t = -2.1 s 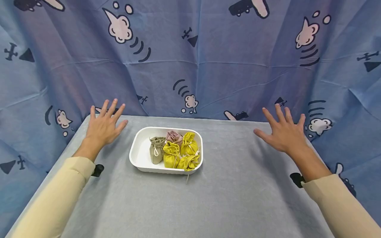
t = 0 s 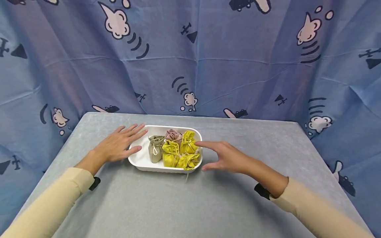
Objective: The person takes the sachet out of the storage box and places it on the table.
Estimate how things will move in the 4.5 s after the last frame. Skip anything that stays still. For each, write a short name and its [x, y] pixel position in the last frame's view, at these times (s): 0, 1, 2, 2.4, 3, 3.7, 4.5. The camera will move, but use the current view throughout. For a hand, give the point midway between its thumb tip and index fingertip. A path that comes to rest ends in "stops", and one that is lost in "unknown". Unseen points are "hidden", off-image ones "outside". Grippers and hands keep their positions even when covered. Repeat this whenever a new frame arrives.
yellow drawstring sachet: [188, 162] [188, 162] [187, 161] [188, 159] [193, 149] [216, 136] [230, 136]
right hand: [204, 156] [193, 158] [193, 157] [194, 153] [200, 141] [223, 128] [238, 127]

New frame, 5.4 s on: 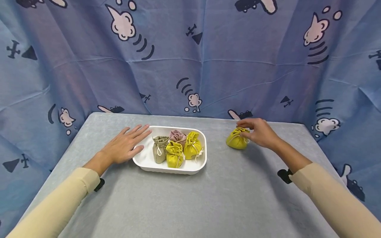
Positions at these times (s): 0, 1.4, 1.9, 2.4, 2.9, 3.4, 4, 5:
yellow drawstring sachet: [192, 147] [192, 147] [192, 147] [189, 146] [188, 146] [190, 143] [194, 135] [214, 126]
right hand: [244, 130] [202, 135] [197, 138] [195, 140] [195, 140] [196, 136] [202, 126] [222, 117]

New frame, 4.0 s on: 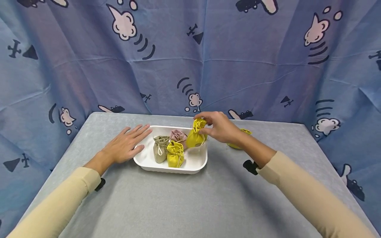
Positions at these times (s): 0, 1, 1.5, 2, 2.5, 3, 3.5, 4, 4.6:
yellow drawstring sachet: [196, 134] [217, 126] [218, 127] [217, 132] [215, 135] [211, 132] stops
right hand: [202, 126] [223, 117] [225, 119] [224, 124] [222, 126] [218, 123] [206, 128] [195, 136] [186, 146]

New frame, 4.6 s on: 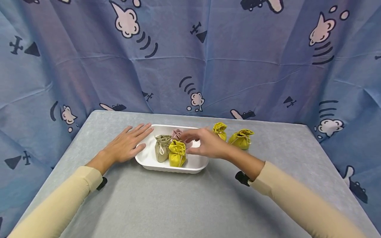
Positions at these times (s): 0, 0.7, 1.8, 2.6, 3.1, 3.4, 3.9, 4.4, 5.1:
yellow drawstring sachet: [177, 155] [176, 155] [177, 155] [187, 152] [199, 144] [208, 141] [221, 140] [226, 145] [227, 152]
right hand: [189, 146] [183, 149] [182, 148] [191, 143] [204, 134] [213, 132] [228, 131] [233, 135] [233, 142]

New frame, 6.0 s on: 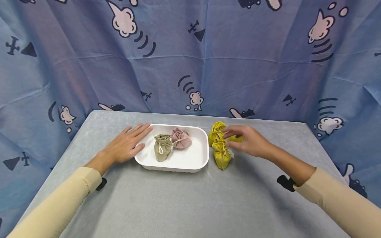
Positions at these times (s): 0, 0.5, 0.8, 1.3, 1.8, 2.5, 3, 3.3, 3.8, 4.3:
pink drawstring sachet: [181, 139] [181, 139] [181, 139] [181, 139] [181, 139] [181, 139] [179, 138] [179, 139] [183, 139] [187, 143]
right hand: [230, 138] [220, 131] [216, 130] [206, 132] [194, 136] [185, 135] [182, 135] [184, 137] [188, 135] [192, 138]

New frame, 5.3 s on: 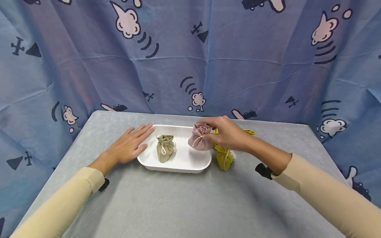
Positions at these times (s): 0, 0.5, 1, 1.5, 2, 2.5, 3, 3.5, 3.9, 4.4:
pink drawstring sachet: [201, 138] [208, 132] [218, 129] [233, 131] [243, 138] [245, 147] [248, 151] [245, 158] stops
right hand: [205, 131] [213, 126] [225, 122] [241, 123] [250, 130] [253, 139] [254, 143] [247, 137] [229, 134] [209, 134]

